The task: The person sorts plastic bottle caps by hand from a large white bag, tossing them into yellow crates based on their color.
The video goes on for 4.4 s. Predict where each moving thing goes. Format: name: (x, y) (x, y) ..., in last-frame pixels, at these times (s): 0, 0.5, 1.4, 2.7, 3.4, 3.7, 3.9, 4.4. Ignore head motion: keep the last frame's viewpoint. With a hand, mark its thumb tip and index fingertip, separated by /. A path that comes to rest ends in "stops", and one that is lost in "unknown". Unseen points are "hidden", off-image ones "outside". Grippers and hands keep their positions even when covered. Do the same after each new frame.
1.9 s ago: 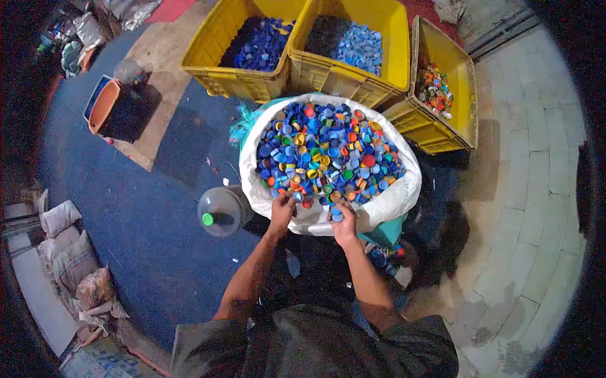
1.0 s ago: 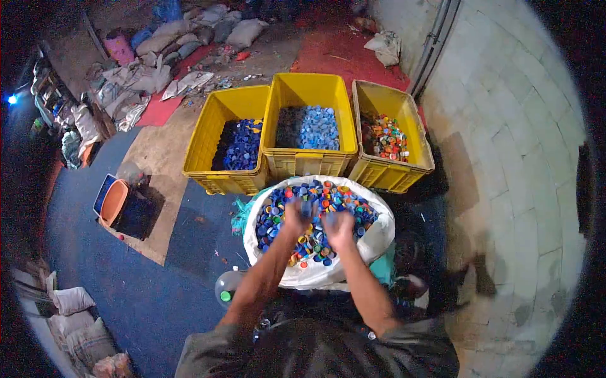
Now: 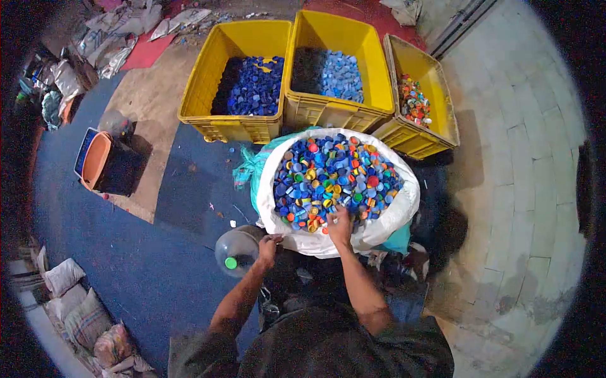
handful of bright blue bottle caps: hidden hidden (337, 234) (350, 188) (348, 225) (351, 221) (349, 223) (351, 231)
handful of blue bottle caps: hidden hidden hidden (283, 205) (290, 171) (292, 168) (291, 166) (311, 216)
left hand: (280, 238)/(279, 236) (281, 226)/(278, 225) (301, 195)/(295, 178) (283, 192)/(287, 196) (300, 171)/(288, 157) (300, 167)/(291, 158) (299, 164)/(294, 165) (310, 198)/(316, 203)
right hand: (328, 215)/(337, 207) (313, 193)/(328, 182) (344, 224)/(340, 224) (343, 188)/(347, 172) (338, 222)/(347, 212) (343, 218)/(350, 207) (351, 215)/(350, 208) (358, 223)/(351, 219)

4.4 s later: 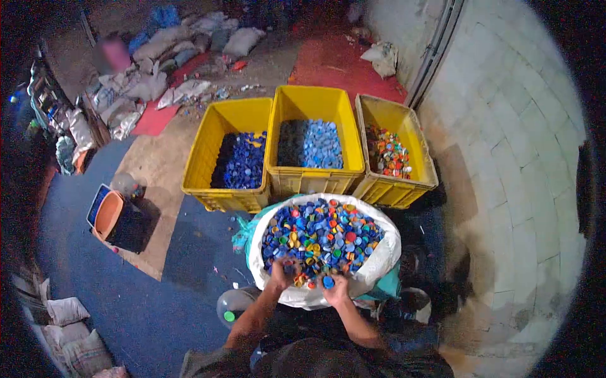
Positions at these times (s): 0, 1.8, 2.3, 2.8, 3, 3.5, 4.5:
handful of dark blue bottle caps: hidden hidden (357, 271) (370, 279) (371, 290) (358, 287) (342, 283)
handful of dark blue bottle caps: hidden hidden hidden hidden (319, 282) (317, 285) (301, 293)
left hand: (287, 255)/(293, 259) (310, 285)/(309, 286) (324, 292)/(313, 288) (324, 285)/(315, 278) (327, 284)/(318, 275) (322, 285)/(316, 280) (308, 286)/(301, 286)
right hand: (334, 274)/(328, 271) (365, 275)/(370, 265) (356, 276)/(360, 264) (375, 277)/(370, 271) (379, 283)/(373, 284) (348, 288)/(351, 283) (334, 286)/(341, 275)

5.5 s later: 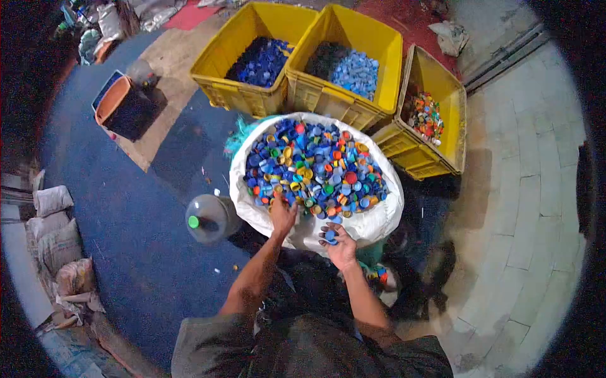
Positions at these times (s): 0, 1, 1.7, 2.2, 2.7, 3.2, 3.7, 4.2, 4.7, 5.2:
handful of dark blue bottle caps: (329, 235) (278, 101) hidden hidden hidden hidden hidden hidden hidden hidden
handful of dark blue bottle caps: (287, 201) (245, 89) hidden hidden hidden hidden hidden hidden hidden hidden
handful of light blue bottle caps: hidden hidden hidden hidden hidden hidden hidden (278, 198) (308, 224) (309, 228)
left hand: (296, 202)/(285, 196) (218, 75)/(248, 81) (241, 203)/(241, 208) (243, 209)/(246, 212) (245, 219)/(247, 218) (246, 214)/(248, 216) (247, 222)/(249, 223) (253, 217)/(255, 217) (275, 192)/(264, 189) (279, 188)/(265, 187)
right hand: (338, 236)/(330, 225) (297, 110)/(293, 115) (302, 227)/(305, 223) (287, 206)/(295, 200) (265, 182)/(279, 174) (271, 190)/(278, 182) (266, 188)/(272, 182) (275, 202)/(279, 194) (318, 222)/(310, 217) (316, 225)/(312, 223)

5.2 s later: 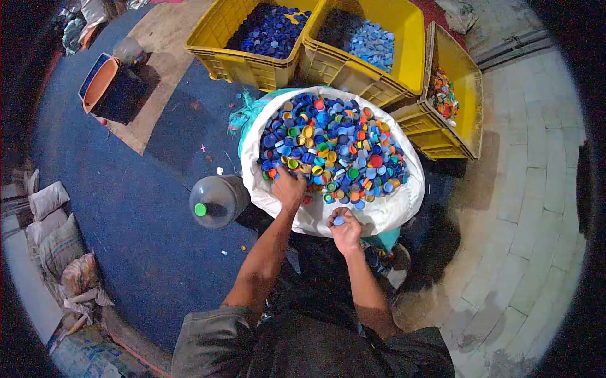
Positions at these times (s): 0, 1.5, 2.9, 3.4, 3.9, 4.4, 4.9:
handful of light blue bottle caps: (338, 220) (298, 164) (314, 206) (325, 212) (355, 225) (405, 165) hidden
handful of light blue bottle caps: (292, 178) (255, 208) (262, 194) (267, 190) (313, 212) (388, 151) hidden
left hand: (299, 173)/(284, 172) (252, 191)/(259, 192) (271, 195)/(264, 182) (278, 188)/(267, 179) (309, 198)/(322, 199) (382, 123)/(397, 135) (315, 131)/(317, 146)
right hand: (346, 217)/(341, 213) (286, 160)/(295, 154) (318, 194)/(314, 190) (328, 203)/(324, 196) (364, 219)/(359, 210) (419, 168)/(415, 164) (418, 179)/(412, 170)

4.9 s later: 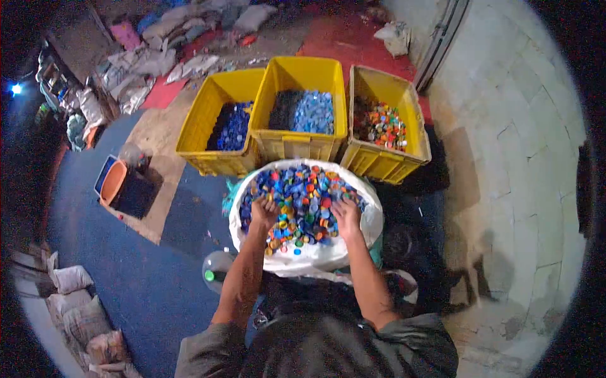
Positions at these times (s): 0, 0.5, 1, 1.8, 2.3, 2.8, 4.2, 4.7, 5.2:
handful of light blue bottle caps: hidden hidden (316, 206) (339, 241) (349, 253) (340, 246) (327, 215) (336, 246) (337, 247)
handful of light blue bottle caps: hidden hidden hidden (299, 222) (303, 213) (299, 223) (282, 251) (289, 226) (293, 223)
left hand: (261, 193)/(264, 203) (281, 261)/(282, 263) (286, 261)/(288, 261) (306, 222)/(298, 216) (314, 217)/(309, 203) (307, 221)/(302, 217) (283, 240)/(284, 242) (297, 223)/(293, 221) (299, 222)/(297, 217)
right hand: (343, 200)/(342, 197) (320, 223)/(325, 215) (312, 209)/(316, 198) (343, 231)/(341, 231) (352, 244)/(350, 246) (338, 238)/(339, 237) (326, 209)/(324, 206) (341, 242)/(336, 237) (341, 243)/(337, 238)

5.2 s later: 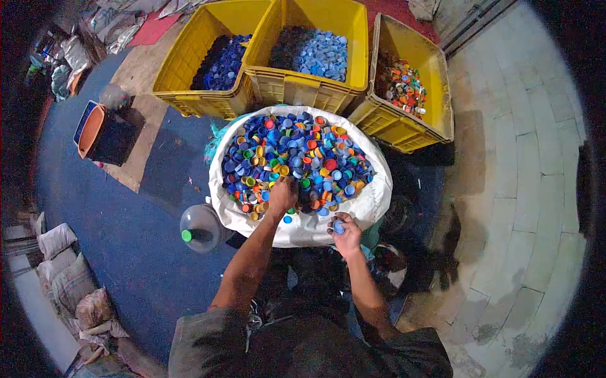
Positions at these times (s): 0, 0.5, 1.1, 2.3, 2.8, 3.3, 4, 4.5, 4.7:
handful of light blue bottle caps: (338, 227) (334, 225) (349, 129) hidden hidden hidden hidden hidden hidden
handful of light blue bottle caps: (287, 187) (275, 196) (312, 106) hidden hidden hidden hidden hidden hidden
handful of dark blue bottle caps: hidden hidden hidden hidden hidden (323, 198) (333, 217) (328, 214) (318, 213)
handful of dark blue bottle caps: hidden hidden hidden hidden hidden hidden (289, 198) (289, 213) (286, 219)
left hand: (295, 188)/(292, 181) (283, 190)/(287, 189) (288, 100)/(306, 106) (296, 217)/(293, 215) (281, 231)/(281, 229) (285, 217)/(284, 214) (294, 193)/(288, 184) (289, 206)/(292, 204) (282, 213)/(287, 210)
right hand: (344, 223)/(339, 215) (341, 224)/(335, 214) (379, 133)/(365, 121) (325, 208)/(329, 200) (298, 196)/(313, 181) (317, 198)/(319, 189) (324, 221)/(329, 212) (320, 219)/(324, 212) (313, 218)/(317, 209)

